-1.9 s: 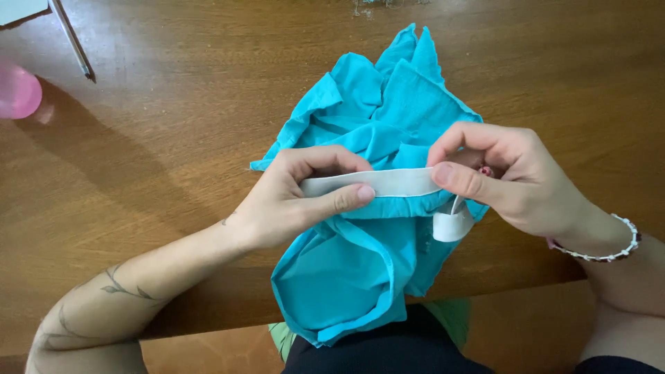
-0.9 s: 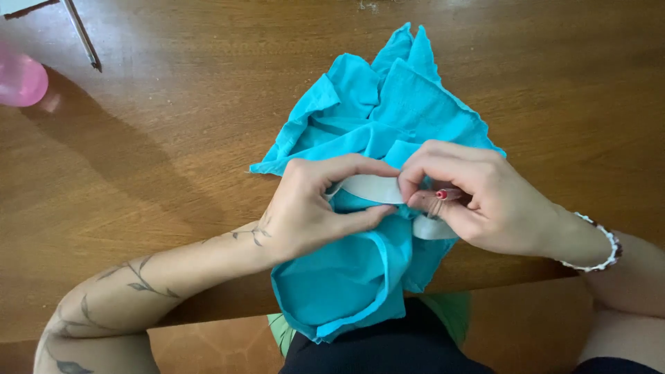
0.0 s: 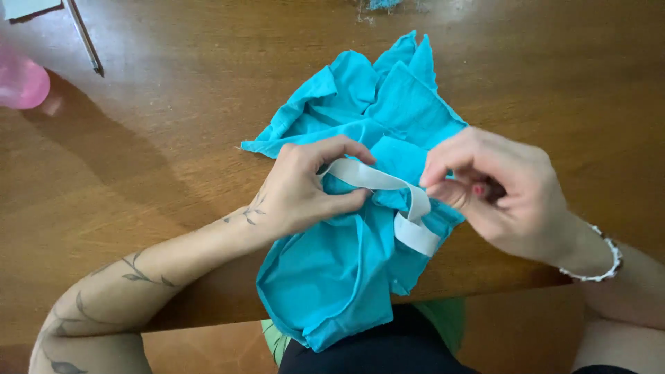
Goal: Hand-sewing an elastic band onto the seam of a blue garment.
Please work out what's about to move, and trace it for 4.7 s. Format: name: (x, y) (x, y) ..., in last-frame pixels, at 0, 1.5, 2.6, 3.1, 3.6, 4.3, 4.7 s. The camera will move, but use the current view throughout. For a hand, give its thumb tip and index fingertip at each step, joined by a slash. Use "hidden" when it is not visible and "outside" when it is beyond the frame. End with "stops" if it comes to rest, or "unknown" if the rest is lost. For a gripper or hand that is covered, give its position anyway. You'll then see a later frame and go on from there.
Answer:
turquoise blue garment: (369, 203) (369, 175) (355, 177) (358, 172) (366, 180) (366, 191) (360, 190)
white elastic band: (405, 188) (380, 197) (401, 173) (381, 184) (419, 239) (394, 170) (373, 168)
red-handled seam ripper: (480, 190) hidden (505, 139) (469, 207) (407, 193) (462, 148) (427, 166)
left hand: (370, 194)/(371, 168) (378, 206)/(374, 192) (364, 190)/(384, 187) (380, 210)/(376, 199) (361, 192)/(348, 203) (366, 164)/(368, 165) (358, 155)/(359, 161)
right hand: (431, 184)/(430, 192) (394, 199)/(396, 216) (467, 147)/(469, 156) (436, 214)/(427, 214) (375, 195)/(382, 214) (417, 159)/(440, 123) (398, 191)/(382, 166)

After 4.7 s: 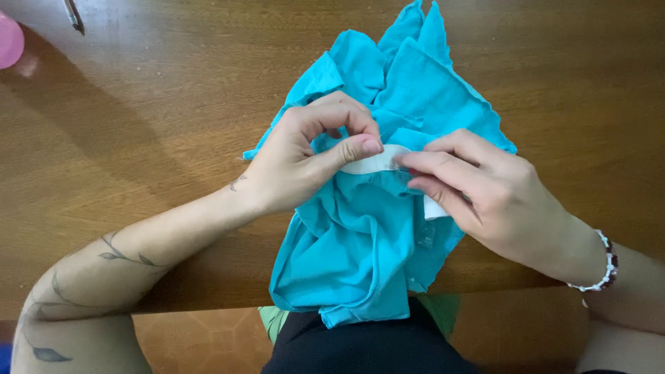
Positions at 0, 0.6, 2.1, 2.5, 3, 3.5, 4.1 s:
turquoise blue garment: (374, 182) (371, 188) (377, 187) (367, 192) (369, 186) (377, 168) (376, 181)
white elastic band: (390, 158) (390, 161) (406, 213) (412, 182) (406, 178) (413, 179) (415, 174)
red-handled seam ripper: (450, 158) (396, 181) hidden (457, 129) hidden hidden hidden
left hand: (375, 143)/(375, 150) (377, 144)/(375, 158) (376, 164)/(373, 179) (380, 163)/(382, 173) (368, 147)/(377, 150) (373, 179)/(371, 164) (357, 196)/(356, 158)
right hand: (415, 184)/(399, 156) (401, 193)/(397, 172) (370, 190)/(384, 185) (451, 150)/(431, 135) (387, 100)/(393, 96) outside (428, 67)/(425, 59)

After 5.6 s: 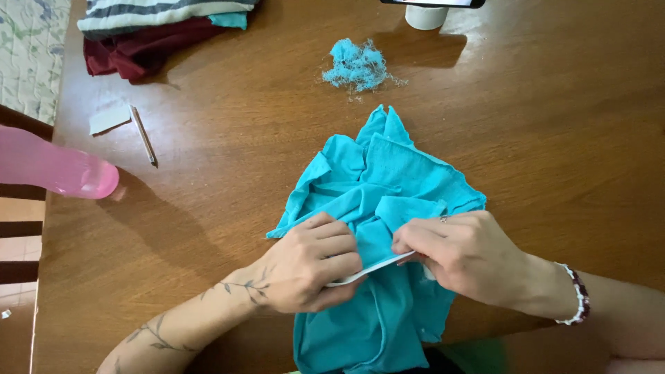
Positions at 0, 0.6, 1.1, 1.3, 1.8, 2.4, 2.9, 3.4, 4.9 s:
turquoise blue garment: (376, 239) (368, 246) (364, 241) (366, 231) (369, 231) (359, 238) (361, 238) (364, 240) (361, 231)
white elastic band: (384, 264) (380, 233) (380, 231) (390, 241) (400, 260) (390, 215) (384, 213) (383, 225) (376, 260)
red-handled seam ripper: hidden (428, 229) (433, 228) (437, 232) (447, 244) (447, 201) (421, 243) (428, 237) (433, 289)
left hand: (366, 278)/(346, 274) (369, 250)/(368, 244) (376, 246)/(376, 237) (376, 246)/(369, 246) (381, 250)/(380, 240) (362, 233)/(374, 231) (360, 228)/(369, 244) (365, 236)/(378, 240) (341, 238)/(344, 245)
right hand: (403, 247)/(403, 251) (390, 235)/(388, 227) (393, 232)/(403, 237) (398, 238)/(412, 254) (412, 259)/(412, 268) (408, 200)/(413, 205) (393, 237)/(390, 221) (400, 229)/(407, 237) (402, 278)/(399, 259)

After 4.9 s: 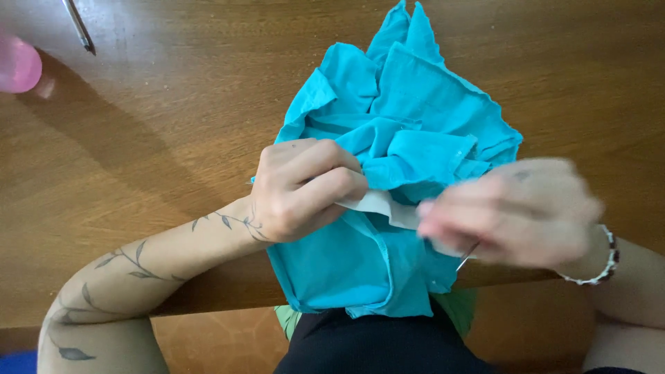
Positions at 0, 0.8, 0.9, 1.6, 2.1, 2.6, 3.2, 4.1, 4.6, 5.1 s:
white elastic band: (400, 214) (406, 212) (406, 212) (406, 214) (413, 215) (392, 217) (378, 226) (396, 218) (414, 223) (411, 222)
red-handled seam ripper: (468, 256) (475, 184) (467, 205) (462, 210) (477, 204) (447, 228) (450, 217) (444, 208) (460, 175) (429, 173)
left hand: (358, 182)/(356, 190) (375, 177)/(372, 173) (377, 179)/(373, 175) (387, 207)/(377, 178) (352, 196)/(369, 199) (364, 204)/(373, 209) (364, 214)/(359, 218) (369, 183)/(360, 198) (379, 197)/(392, 181) (379, 185)/(385, 192)
right hand: (427, 238)/(427, 214) (429, 169)/(435, 167) (422, 189)/(423, 181) (425, 196)/(429, 193) (438, 191)/(438, 180) (408, 230)/(418, 197) (405, 229)/(403, 196) (418, 223)/(417, 211) (434, 183)/(429, 197) (408, 178)/(409, 200)

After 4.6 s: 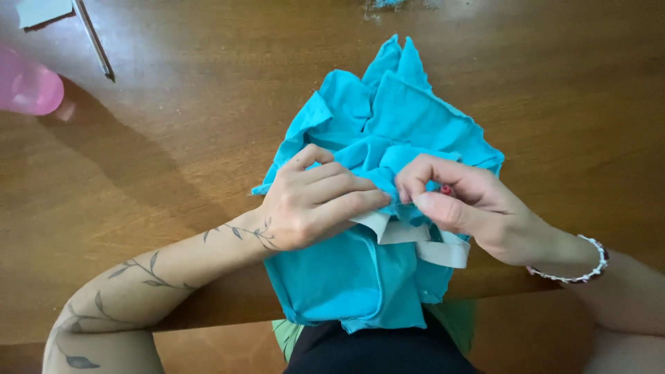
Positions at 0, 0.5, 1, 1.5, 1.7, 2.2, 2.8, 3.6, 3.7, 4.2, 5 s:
turquoise blue garment: (379, 182) (376, 184) (383, 188) (376, 187) (376, 189) (363, 188) (376, 185) (371, 191) (371, 184) (375, 183) (368, 181)
white elastic band: (405, 234) (403, 234) (408, 232) (398, 222) (398, 226) (394, 231) (410, 240) (395, 234) (394, 231) (399, 224) (356, 239)
red-handled seam ripper: (446, 190) (419, 189) (452, 191) (536, 115) (520, 136) (463, 96) hidden hidden hidden (492, 215) (456, 255)
left hand: (373, 210)/(384, 196) (373, 200)/(379, 207) (373, 212)/(374, 193) (354, 178)/(357, 167) (350, 192)/(344, 184) (355, 208)/(339, 222) (365, 208)/(359, 209) (362, 214)/(367, 186) (362, 213)/(366, 188) (355, 211)/(343, 216) (351, 230)/(331, 235)
right hand: (422, 197)/(418, 211) (400, 194)/(402, 215) (428, 199)/(435, 217) (498, 121)/(498, 135) (482, 141)/(478, 148) (421, 108)/(427, 114) outside (433, 137)/(417, 141) (420, 212)/(411, 188) (445, 192)/(446, 175) (403, 242)/(408, 213)

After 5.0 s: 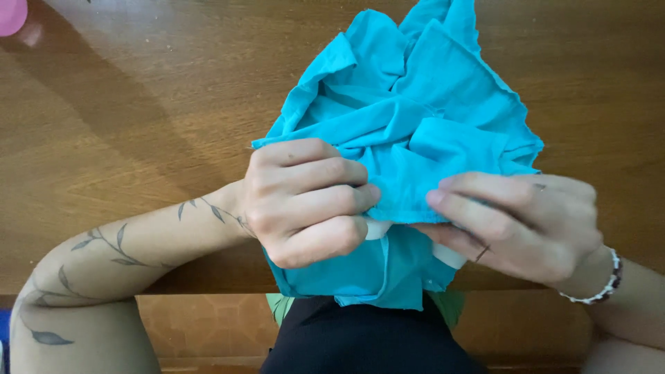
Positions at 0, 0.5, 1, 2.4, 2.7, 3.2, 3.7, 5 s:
turquoise blue garment: (395, 161) (406, 161) (400, 162) (406, 164) (411, 169) (406, 164) (406, 170) (395, 178)
white elastic band: (379, 230) (436, 215) (434, 221) (437, 226) (415, 221) (436, 223) (433, 231) (441, 150)
red-handled seam ripper: (482, 253) (527, 224) hidden (496, 230) (510, 229) (535, 225) (518, 223) (518, 206)
left hand: (377, 221)/(348, 220) (392, 198)/(361, 204) (380, 195)/(381, 182) (392, 212)/(392, 203) (389, 208)/(391, 198) (375, 181)/(380, 172) (397, 210)/(400, 198) (399, 152)/(399, 185)
right hand: (422, 231)/(434, 201) (476, 184)/(473, 167) (469, 175)/(476, 165) (446, 194)/(450, 173) (431, 214)/(423, 212) (488, 192)/(468, 192) (471, 213)/(473, 212) (451, 172)/(486, 161)

